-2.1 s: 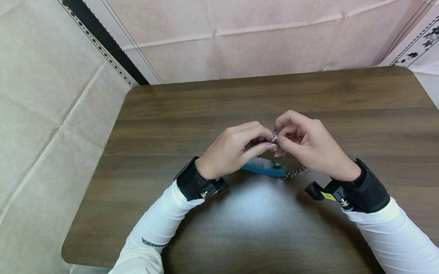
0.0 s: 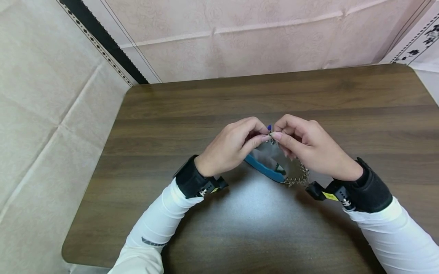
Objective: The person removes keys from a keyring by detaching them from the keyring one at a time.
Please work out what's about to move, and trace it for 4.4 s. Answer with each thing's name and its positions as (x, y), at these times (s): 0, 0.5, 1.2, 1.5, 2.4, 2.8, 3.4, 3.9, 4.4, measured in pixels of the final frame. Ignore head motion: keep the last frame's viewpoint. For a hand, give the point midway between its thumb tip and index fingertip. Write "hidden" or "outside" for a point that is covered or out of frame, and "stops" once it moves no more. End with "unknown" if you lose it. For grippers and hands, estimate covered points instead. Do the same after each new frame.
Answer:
large keyring with teal handle: (276, 160) (275, 160) (275, 159) (275, 159) (269, 158) (266, 156) stops

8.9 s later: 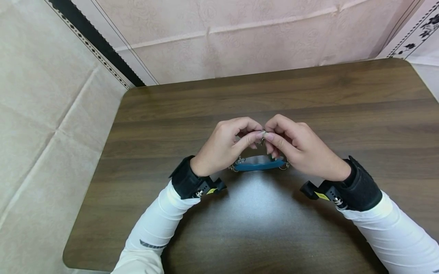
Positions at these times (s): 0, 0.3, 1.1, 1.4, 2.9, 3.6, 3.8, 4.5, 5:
key with blue tag: hidden hidden hidden hidden (241, 122) (240, 128) (239, 129) (232, 131) (229, 133)
left hand: (261, 135) (261, 136) (261, 135) (261, 137) (238, 118) (235, 125) (233, 124) (220, 128) (217, 135)

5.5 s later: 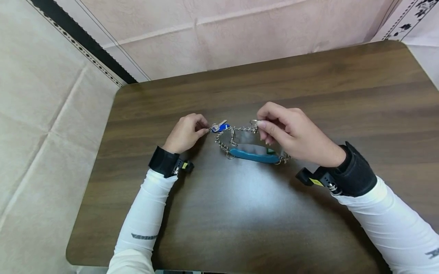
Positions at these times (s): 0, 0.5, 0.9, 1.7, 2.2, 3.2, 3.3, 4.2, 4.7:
large keyring with teal handle: (252, 145) (249, 146) (252, 147) (246, 139) (247, 143) (244, 148) (242, 145) (245, 142) (245, 140)
key with red tag: hidden hidden hidden (253, 119) (256, 123) (261, 150) (258, 151) hidden hidden
left hand: (207, 129) (232, 123) (252, 130) (239, 113) (238, 114) (233, 109) (233, 109) (230, 106) (228, 106)
right hand: (257, 126) (257, 127) (257, 129) (274, 109) (264, 113) (252, 141) (253, 143) (254, 136) (263, 135)

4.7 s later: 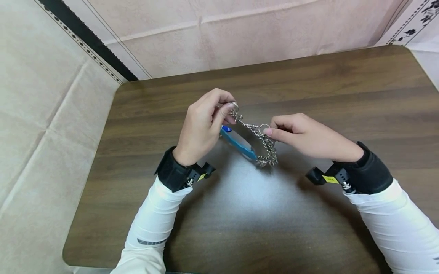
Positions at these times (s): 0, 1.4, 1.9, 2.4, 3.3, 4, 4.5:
large keyring with teal handle: (250, 142) (269, 157) (271, 159) (270, 158) (269, 153) (270, 155) (271, 157)
key with red tag: hidden (285, 139) (283, 141) (283, 146) (279, 124) (280, 128) (279, 130)
left hand: (234, 106) (246, 125) (259, 130) (257, 128) (254, 126) (258, 126) (259, 128)

